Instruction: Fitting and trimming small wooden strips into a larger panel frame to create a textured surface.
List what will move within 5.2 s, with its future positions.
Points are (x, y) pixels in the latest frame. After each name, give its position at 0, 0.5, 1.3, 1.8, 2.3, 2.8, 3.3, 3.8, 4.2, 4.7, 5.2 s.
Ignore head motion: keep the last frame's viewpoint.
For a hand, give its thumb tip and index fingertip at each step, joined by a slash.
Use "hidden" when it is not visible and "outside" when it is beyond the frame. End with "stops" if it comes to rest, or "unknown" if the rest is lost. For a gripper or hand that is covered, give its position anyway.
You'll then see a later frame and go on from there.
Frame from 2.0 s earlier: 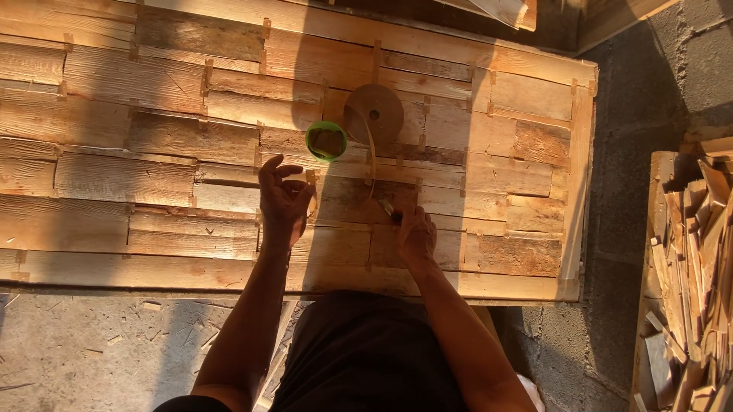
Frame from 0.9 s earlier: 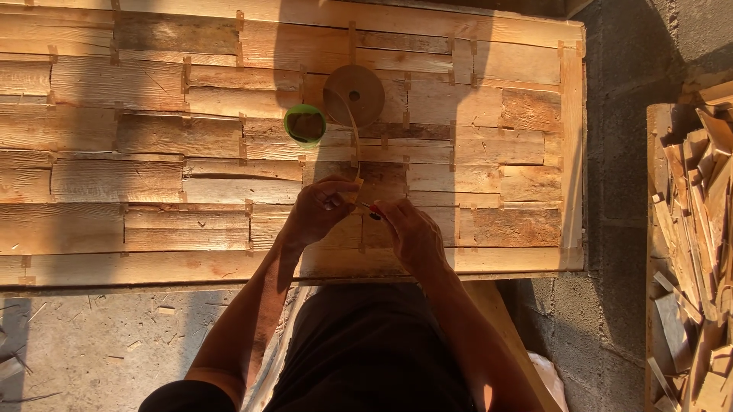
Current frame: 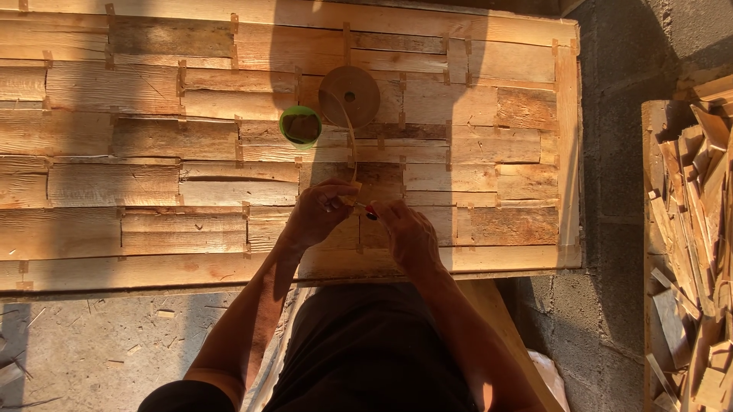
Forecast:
red utility knife: (372, 212) (361, 210) (381, 218) (389, 223) stops
short piece of brown paper tape: (355, 189) (347, 199) (380, 212) (451, 236) (477, 233) (468, 227) (467, 231) (465, 232) (461, 232) (465, 231) (490, 229)
left hand: (353, 208)/(358, 190) (348, 209)/(353, 187) (384, 223)/(373, 185) (463, 253)/(451, 204) (454, 251)/(454, 237) (452, 249)/(456, 227) (454, 248)/(460, 218) (455, 244)/(456, 216) (453, 244)/(457, 215) (464, 240)/(463, 214) (467, 219)/(454, 188)
right hand: (381, 220)/(371, 204) (378, 220)/(364, 201) (392, 210)/(395, 206) (455, 234)/(449, 232) (486, 223)/(488, 223) (476, 209)/(473, 208) (471, 209)/(470, 212) (464, 216)/(468, 214) (457, 212)/(470, 202) (460, 210)/(472, 198) (472, 212)/(469, 208)

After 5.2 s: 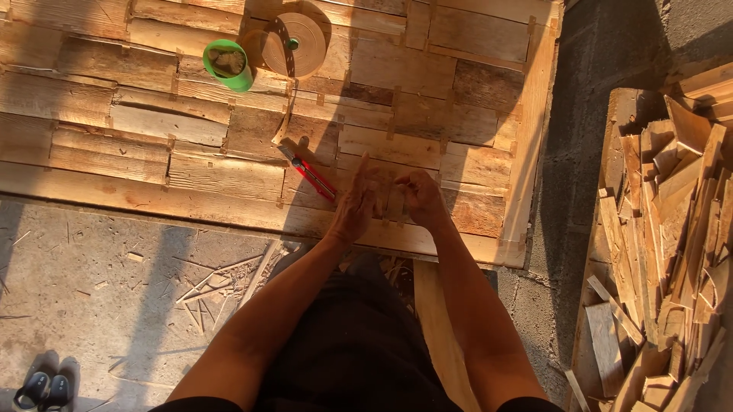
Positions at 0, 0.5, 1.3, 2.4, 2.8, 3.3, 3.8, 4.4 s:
left hand: (372, 186)/(365, 153) (390, 200)/(384, 161) (411, 209)/(410, 187) (410, 218)/(408, 197) (411, 217)/(409, 197) (409, 217)/(407, 197) (407, 219)/(405, 197) (402, 218)/(401, 194)
right hand: (399, 186)/(399, 182) (401, 218)/(398, 217) (493, 130)/(493, 131) (497, 82)/(496, 83) (491, 80)/(494, 84) (485, 87)/(492, 84) (479, 91)/(494, 71) (482, 81)/(494, 65)

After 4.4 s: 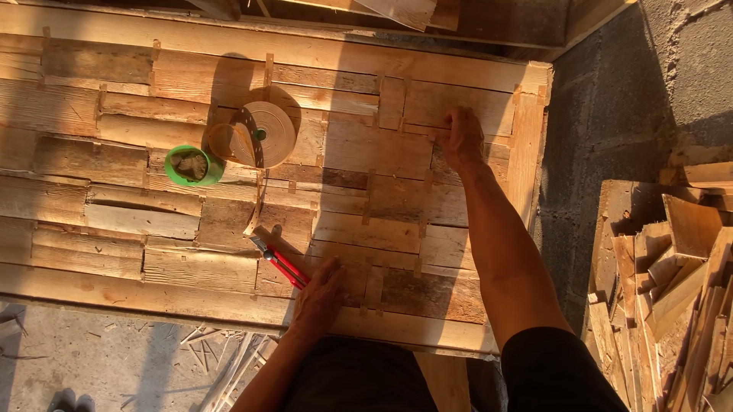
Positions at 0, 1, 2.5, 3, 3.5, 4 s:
red utility knife: (281, 263) (281, 263) (331, 250) (340, 240) (311, 234) (265, 212)
left hand: (344, 296)/(343, 268) (300, 314)/(303, 302) (252, 352)/(257, 353) (228, 339)/(217, 341) (209, 313)/(203, 311) (188, 316)/(191, 321)
right hand: (435, 136)/(447, 120) (407, 265)/(437, 240) (334, 267)/(336, 242) (352, 248)/(354, 232) (312, 239)/(325, 242) (259, 221)/(266, 214)

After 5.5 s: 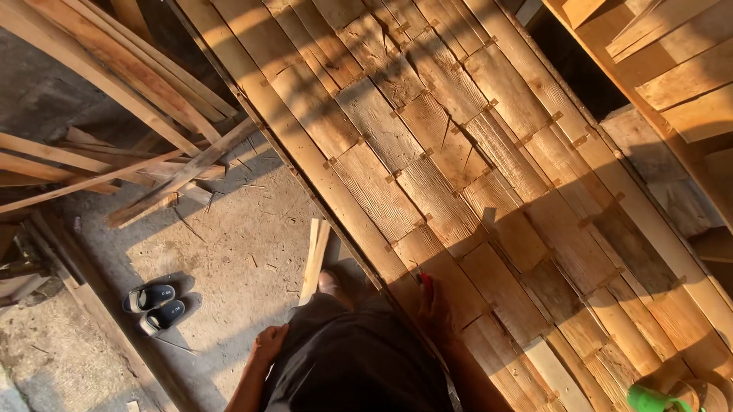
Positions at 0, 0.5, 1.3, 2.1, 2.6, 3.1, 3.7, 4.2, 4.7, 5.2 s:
red utility knife: (424, 283) (378, 159) (315, 29) outside outside outside outside outside outside outside
left hand: (288, 324)/(284, 331) (232, 249)/(235, 264) (191, 50)/(188, 58) outside outside outside outside outside outside outside
right hand: (424, 286)/(424, 278) (372, 167)/(372, 167) (308, 28)/(304, 37) outside outside outside outside outside outside outside

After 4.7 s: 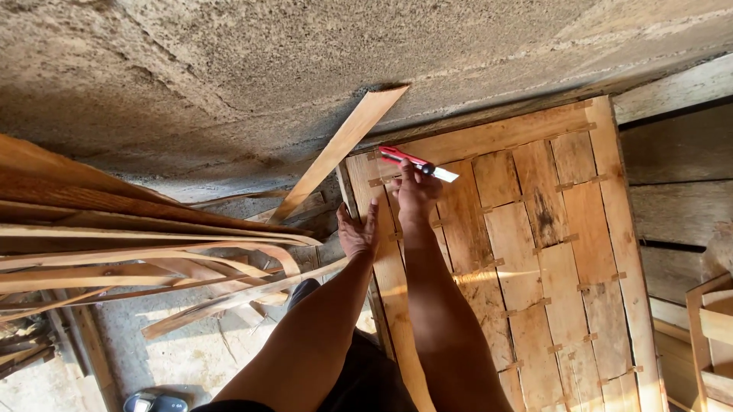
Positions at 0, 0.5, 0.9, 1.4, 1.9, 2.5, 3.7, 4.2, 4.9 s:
red utility knife: (416, 164) (426, 195) (423, 198) (506, 173) (508, 179) (453, 186) (465, 236) (469, 245) (437, 248)
right hand: (410, 161)/(409, 167) (420, 193)/(421, 194) (413, 198)/(415, 202) (496, 169)/(499, 175) (497, 175)/(500, 184) (443, 186)/(446, 192) (454, 232)/(456, 237) (458, 241)/(458, 253) (428, 245)/(432, 253)

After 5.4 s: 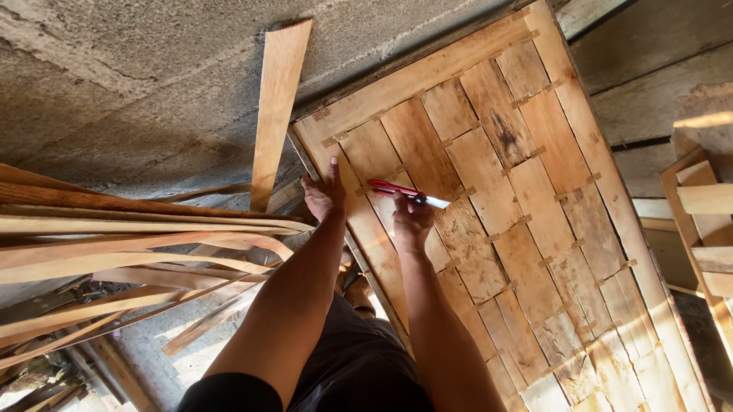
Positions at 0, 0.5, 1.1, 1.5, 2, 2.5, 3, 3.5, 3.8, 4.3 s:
red utility knife: (407, 193) (405, 193) (469, 175) (488, 154) (483, 153) (486, 152) (533, 137) (538, 130) (517, 131) (511, 77)
left hand: (335, 158)/(306, 173) (335, 157)/(304, 173) (332, 156)/(303, 171) (332, 153)/(311, 167) (330, 153)/(306, 171) (329, 149)/(311, 171) (329, 149)/(308, 172) (331, 146)/(313, 169) (330, 145)/(309, 168) (339, 142)/(316, 160)
right hand: (397, 192)/(401, 201) (394, 191)/(398, 195) (455, 171)/(457, 178) (474, 152)/(479, 160) (477, 150)/(480, 158) (474, 150)/(477, 156) (522, 134)/(526, 140) (523, 128)/(524, 133) (504, 133)/(506, 134) (498, 77)/(503, 81)

